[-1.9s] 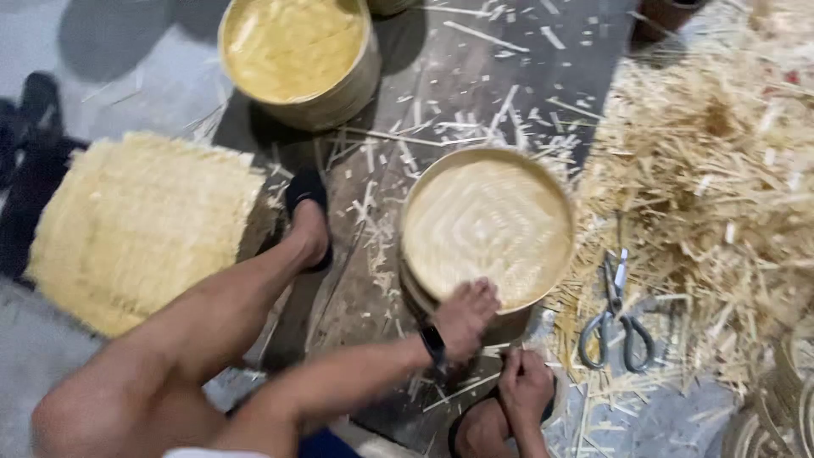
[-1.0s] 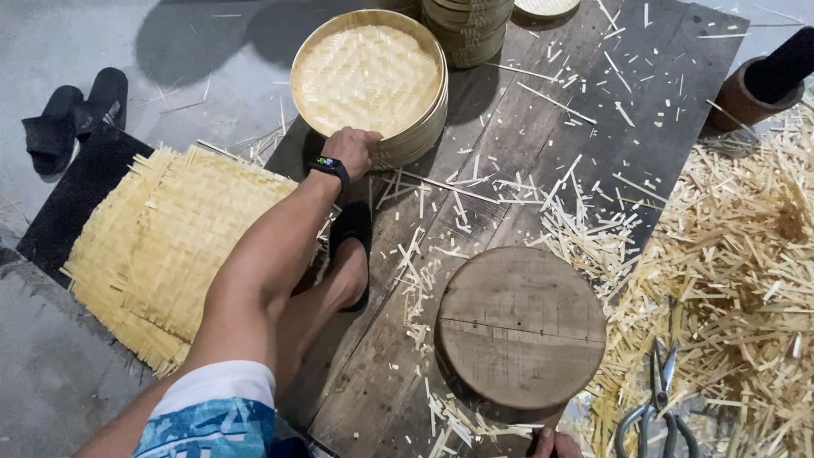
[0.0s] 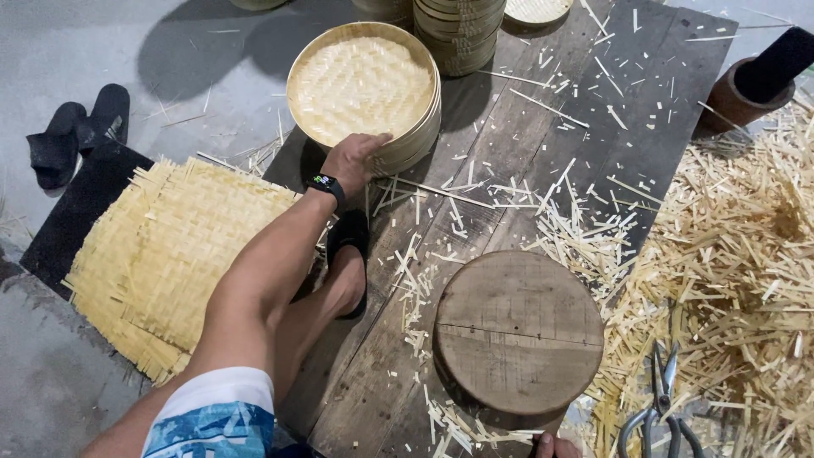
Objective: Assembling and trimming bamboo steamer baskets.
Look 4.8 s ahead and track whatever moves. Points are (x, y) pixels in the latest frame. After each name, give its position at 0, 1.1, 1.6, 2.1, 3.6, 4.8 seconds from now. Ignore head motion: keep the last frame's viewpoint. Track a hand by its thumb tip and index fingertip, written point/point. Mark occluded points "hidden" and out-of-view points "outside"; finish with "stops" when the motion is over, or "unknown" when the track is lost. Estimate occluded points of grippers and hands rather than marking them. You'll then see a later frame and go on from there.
round woven bamboo tray: (362, 85) (361, 88) (370, 112) stops
woven bamboo mat: (203, 254) (203, 254) (175, 273) (511, 335) (526, 319) (513, 337)
left hand: (362, 155)/(388, 133) (359, 157)/(388, 139) (252, 286)/(248, 291) (421, 352)/(442, 328) (452, 303)/(432, 278) (524, 363)/(506, 310)
right hand: (547, 434)/(541, 436) (545, 435)/(541, 443) (544, 437)/(545, 436) (623, 445)/(589, 419) (502, 371)/(524, 335) outside

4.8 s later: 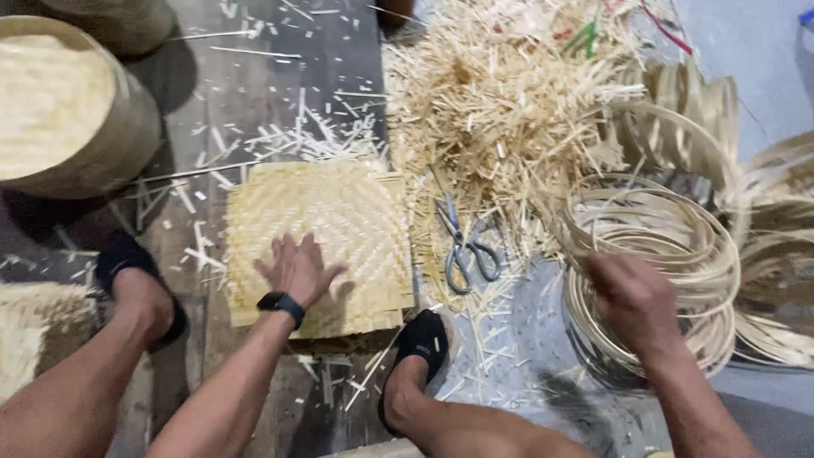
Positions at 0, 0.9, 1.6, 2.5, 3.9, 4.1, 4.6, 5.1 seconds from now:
woven bamboo mat: (320, 246) (337, 229) (337, 229) (337, 229) (338, 244) (328, 226) (336, 228) (321, 231)
thin bamboo hoop: (649, 204) (353, 236) (337, 233) (349, 229) (339, 247) (329, 228) (339, 231) (322, 233)
left hand: (347, 261)/(313, 230) (243, 213)/(262, 227) (254, 241)/(245, 236) (272, 245)/(264, 238) (315, 169)/(310, 178) (298, 168)/(294, 184) (239, 197)/(243, 203) (235, 223)/(256, 243)
right hand: (594, 272)/(592, 260) (427, 158)/(434, 188) (402, 216)/(404, 211) (410, 214)/(413, 213) (358, 161)/(369, 176) (366, 161)/(371, 181) (438, 159)/(449, 182) (396, 217)/(399, 220)

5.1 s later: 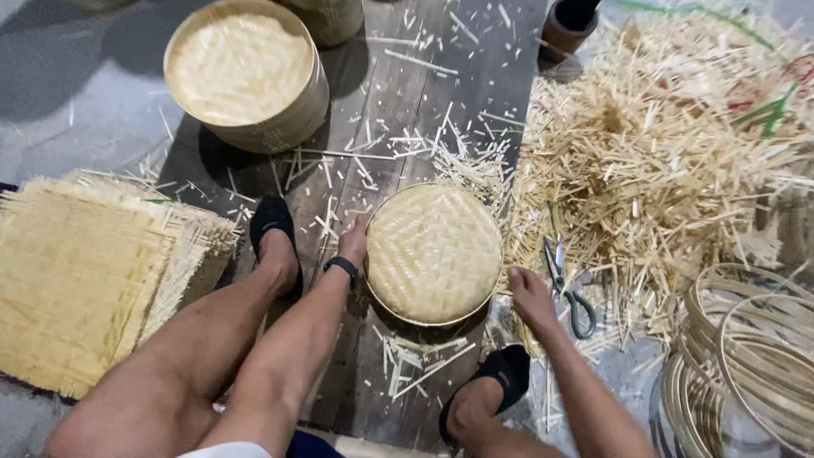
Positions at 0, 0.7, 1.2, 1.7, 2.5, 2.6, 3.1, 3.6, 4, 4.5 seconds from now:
round wooden mold: hidden (447, 271) (444, 272) (439, 269) (438, 277) (436, 275) (433, 272) (435, 270) (433, 272) (428, 280)
woven bamboo mat: (432, 253) (446, 337) (483, 333) (469, 334) (453, 348) (445, 344) (462, 213) (476, 220) (484, 237) (463, 225)
thin bamboo hoop: (432, 256) (447, 271) (444, 272) (439, 269) (438, 277) (436, 275) (433, 272) (435, 270) (433, 272) (428, 280)
metal scissors: (562, 290) (562, 290) (554, 313) (517, 294) (513, 272) (524, 279) (522, 283) (516, 269) (516, 270) (508, 268)
left hand: (366, 220)/(373, 242) (395, 218)/(392, 221) (490, 280)/(472, 238) (476, 292)/(473, 247) (460, 316)/(475, 271) (446, 316)/(470, 281) (476, 295)/(442, 252) (459, 314)/(452, 258) (437, 321)/(450, 269) (416, 331)/(447, 284)
right hand: (514, 272)/(513, 274) (533, 290)/(524, 285) (543, 342)/(555, 336) (512, 309)/(535, 314) (516, 291)/(534, 287) (527, 297)/(547, 297) (520, 298)/(543, 293) (523, 282)/(542, 277) (523, 282)/(541, 274) (506, 286)/(529, 271)

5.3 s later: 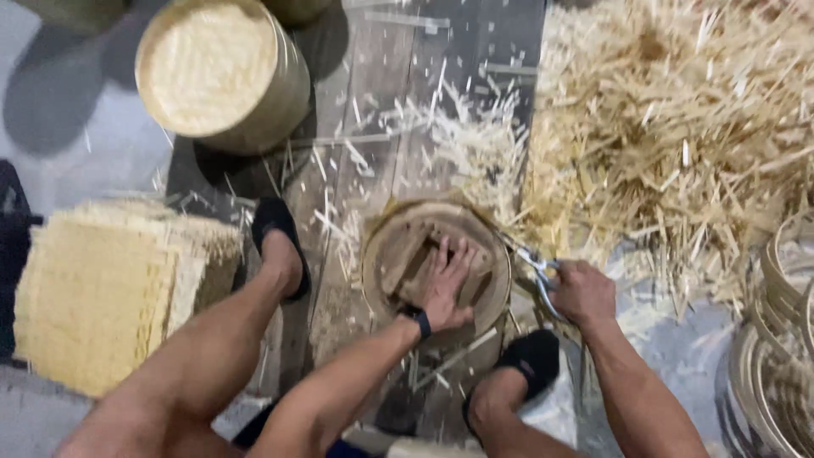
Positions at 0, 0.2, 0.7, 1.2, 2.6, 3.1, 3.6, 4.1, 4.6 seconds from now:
round wooden mold: (436, 272) (436, 274) (437, 274) (433, 273) (438, 279) (438, 280) (448, 293) (448, 286) (462, 280)
woven bamboo mat: (426, 200) (414, 203) (429, 197) (447, 199) hidden hidden hidden hidden hidden
thin bamboo hoop: (436, 272) (436, 274) (437, 274) (433, 273) (438, 279) (438, 280) (446, 290) (448, 286) (462, 280)
metal scissors: (534, 265) (512, 241) (519, 248) (520, 250) (535, 264) (560, 239) (619, 282) stops
left hand: (469, 311)/(472, 248) (468, 313)/(474, 250) (448, 328)/(483, 271) (483, 308)/(450, 257) (412, 341)/(457, 296) (425, 337)/(457, 296) (496, 229)/(481, 227) (424, 217)/(410, 224) (400, 283)/(388, 280)
right hand: (547, 280)/(556, 267) (517, 256)/(547, 252) (532, 269)/(540, 260) (541, 269)/(551, 270) (554, 285)/(569, 276) (558, 260)/(582, 265) (512, 297)/(516, 299) (511, 319)/(512, 320) (530, 306)/(529, 311)

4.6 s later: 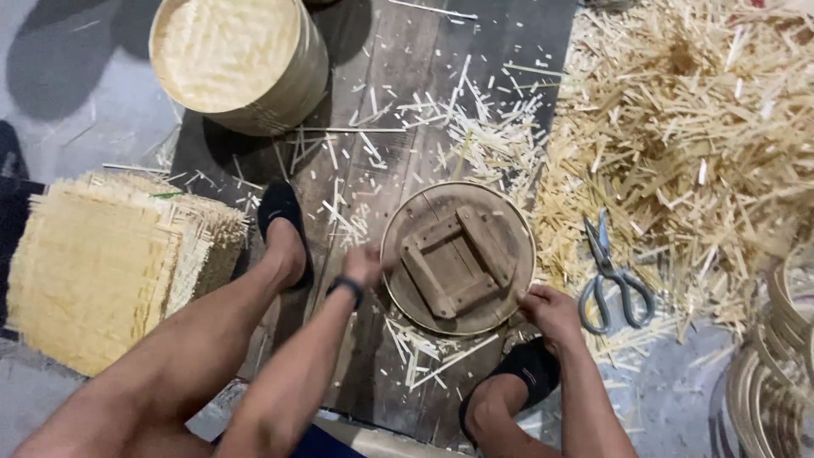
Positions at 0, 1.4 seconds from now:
round wooden mold: (458, 258) (518, 290)
thin bamboo hoop: (458, 258) (412, 173)
left hand: (395, 259)/(382, 255) (335, 134)/(345, 140)
right hand: (525, 288)/(523, 292) (597, 317)/(556, 290)

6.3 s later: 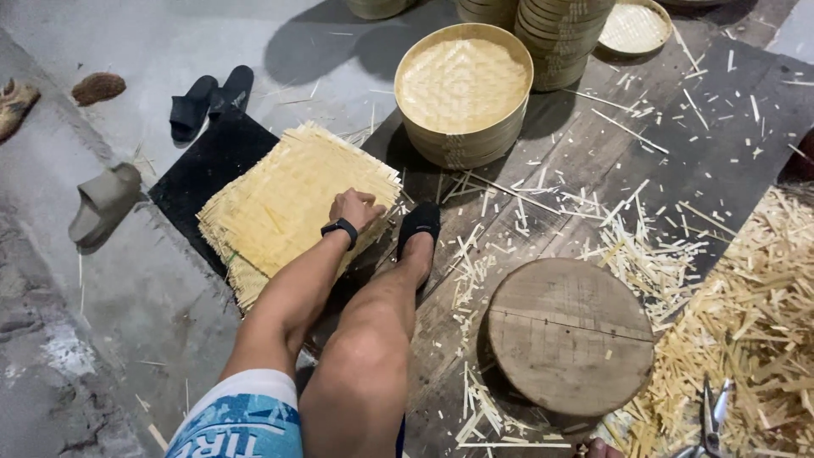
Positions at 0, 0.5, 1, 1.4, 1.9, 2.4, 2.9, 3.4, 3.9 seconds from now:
woven bamboo mat: (299, 204) (300, 202) (310, 217) (515, 113) (590, 323) (571, 321) (622, 315) (571, 314) (554, 322)
left hand: (383, 207)/(369, 198) (383, 201)/(365, 178) (293, 118)/(304, 128) outside/(470, 29) (552, 148)/(554, 172) (503, 288)/(492, 265) (556, 358)/(566, 352) (500, 290)/(485, 280) (500, 290)/(480, 258)

